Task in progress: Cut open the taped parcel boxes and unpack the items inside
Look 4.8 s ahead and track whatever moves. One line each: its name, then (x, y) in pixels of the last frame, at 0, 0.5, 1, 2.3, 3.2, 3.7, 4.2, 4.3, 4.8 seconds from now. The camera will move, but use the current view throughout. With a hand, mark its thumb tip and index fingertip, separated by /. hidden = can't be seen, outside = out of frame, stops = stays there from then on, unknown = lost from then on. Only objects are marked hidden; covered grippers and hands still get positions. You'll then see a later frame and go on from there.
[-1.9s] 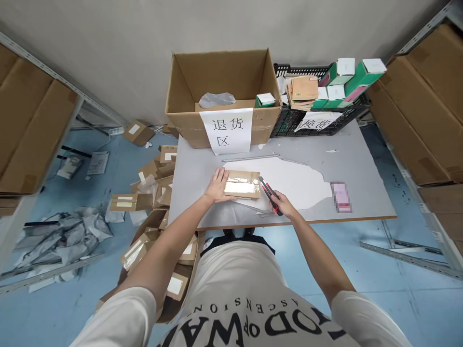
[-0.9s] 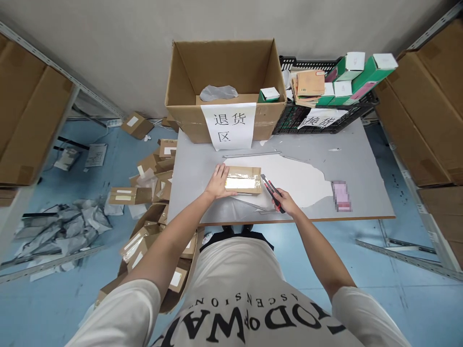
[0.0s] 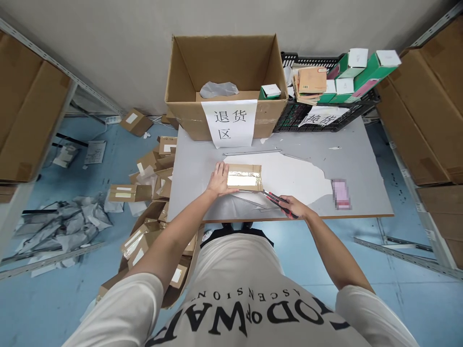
red and black utility knife: (280, 203) (292, 205) (279, 185) (208, 179) (244, 182) (274, 184) (288, 175) (284, 184) (276, 188)
left hand: (239, 190)/(228, 165) (239, 191)/(228, 165) (238, 191)/(230, 167) (228, 191)/(234, 184) stops
right hand: (278, 202)/(279, 205) (292, 203)/(290, 203) (278, 193)/(282, 183) (235, 173)/(229, 169) (261, 176)/(258, 174) (285, 180)/(279, 177) (290, 184)/(293, 171) (283, 191)/(288, 179) (275, 195)/(278, 184)

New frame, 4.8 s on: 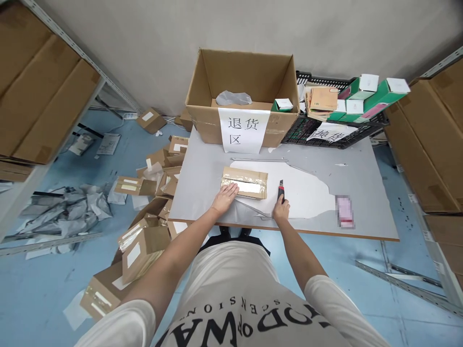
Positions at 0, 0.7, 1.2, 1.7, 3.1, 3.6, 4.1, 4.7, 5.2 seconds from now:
red and black utility knife: (281, 196) (272, 202) stops
left hand: (230, 196)/(239, 189) (235, 197)/(240, 189) (234, 200)/(239, 189) (234, 202)/(239, 190) (224, 171)/(224, 180) (225, 173)/(223, 181) (228, 183)/(229, 175) (236, 185)/(225, 167) (215, 181)/(219, 172)
right hand: (278, 204)/(282, 194) (257, 182)/(256, 168) (257, 180)/(252, 173) (257, 165)/(258, 163) (254, 198)/(257, 190) (257, 197)/(255, 196) (259, 210)/(253, 203) (255, 187)/(259, 176) (276, 185)/(278, 181)

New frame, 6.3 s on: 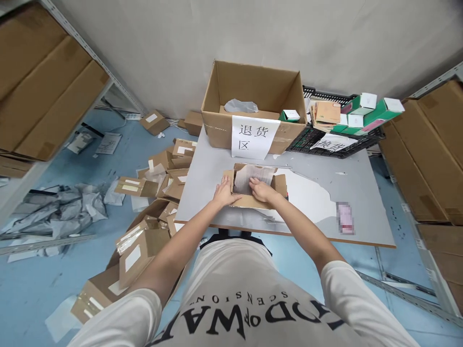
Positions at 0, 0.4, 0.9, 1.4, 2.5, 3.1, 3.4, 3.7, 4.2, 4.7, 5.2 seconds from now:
small cardboard parcel box: (255, 188) (253, 188) (253, 189) (253, 189) (258, 198) (275, 195) (289, 193) stops
black book: hidden hidden hidden hidden (262, 179) (259, 181) (259, 197) (259, 201) (259, 196) (259, 180) (265, 171)
translucent white wrapping sleeve: (252, 178) (250, 178) (249, 181) (250, 182) (259, 176) (260, 176) (260, 194) (260, 197) (260, 195) (258, 177) (251, 167)
left hand: (241, 196)/(231, 176) (241, 197)/(232, 176) (240, 198)/(231, 178) (240, 198)/(231, 178) (242, 196)/(235, 177) (263, 199)/(260, 179) (253, 211)/(255, 201) (253, 210)/(254, 201) (245, 197)/(246, 197) (246, 186)/(245, 182) (246, 181)/(256, 179)
right hand: (254, 191)/(249, 186) (256, 184)/(250, 175) (256, 188)/(249, 183) (258, 191)/(253, 190) (270, 172)/(270, 171) (278, 180)/(274, 171) (288, 194)/(279, 183) (278, 209)/(270, 201) (290, 209)/(283, 196) (265, 214)/(268, 211) (276, 200)/(280, 197)

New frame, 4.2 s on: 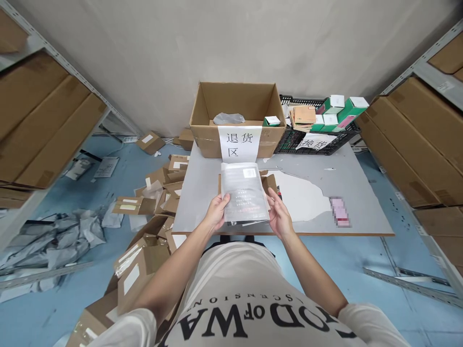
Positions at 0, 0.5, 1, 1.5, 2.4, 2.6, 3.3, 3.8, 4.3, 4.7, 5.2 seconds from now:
black book: (245, 194) (243, 178) (246, 169) (233, 192) (249, 186) (269, 180) (267, 180) (254, 197) (253, 191) (248, 188) (251, 191)
translucent white wrapping sleeve: (244, 192) (240, 175) (231, 165) (205, 175) (210, 182) (198, 182) (205, 193) (201, 192) stops
left hand: (231, 195)/(234, 197) (231, 185)/(231, 183) (229, 179)/(240, 178) (229, 197)/(233, 190) (203, 182)/(211, 181) (188, 184)/(192, 184) (207, 196)/(198, 192) (240, 179)/(243, 166) (240, 191)/(243, 187) (237, 191)/(240, 188) (243, 200)/(235, 183)
right hand: (273, 201)/(268, 192) (250, 209)/(255, 206) (259, 194)/(263, 192) (237, 233)/(233, 218) (268, 197)/(269, 194) (285, 194)/(286, 191) (282, 193)/(283, 190) (270, 188)/(265, 182) (284, 171)/(270, 162) (262, 194)/(258, 188) (263, 197)/(259, 188)

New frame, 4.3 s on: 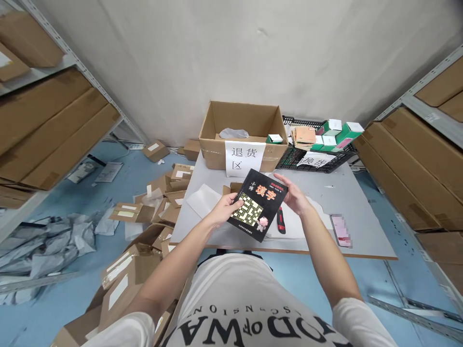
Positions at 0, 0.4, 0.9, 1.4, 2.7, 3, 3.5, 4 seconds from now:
black book: (258, 204) (253, 201) (256, 204) (244, 201) (262, 197) (261, 191) (253, 191) (247, 187)
left hand: (246, 203)/(248, 200) (243, 203)/(244, 200) (248, 213)/(240, 195) (237, 208)/(248, 201) (256, 209)/(243, 191) (270, 210)/(262, 192) (245, 189)/(250, 188) (237, 182)/(246, 182)
right hand: (288, 187)/(275, 178) (267, 208)/(262, 201) (267, 211)/(264, 202) (248, 230)/(252, 205) (274, 207)/(273, 193) (269, 209)/(266, 192) (271, 202)/(276, 186) (266, 199)/(262, 192)

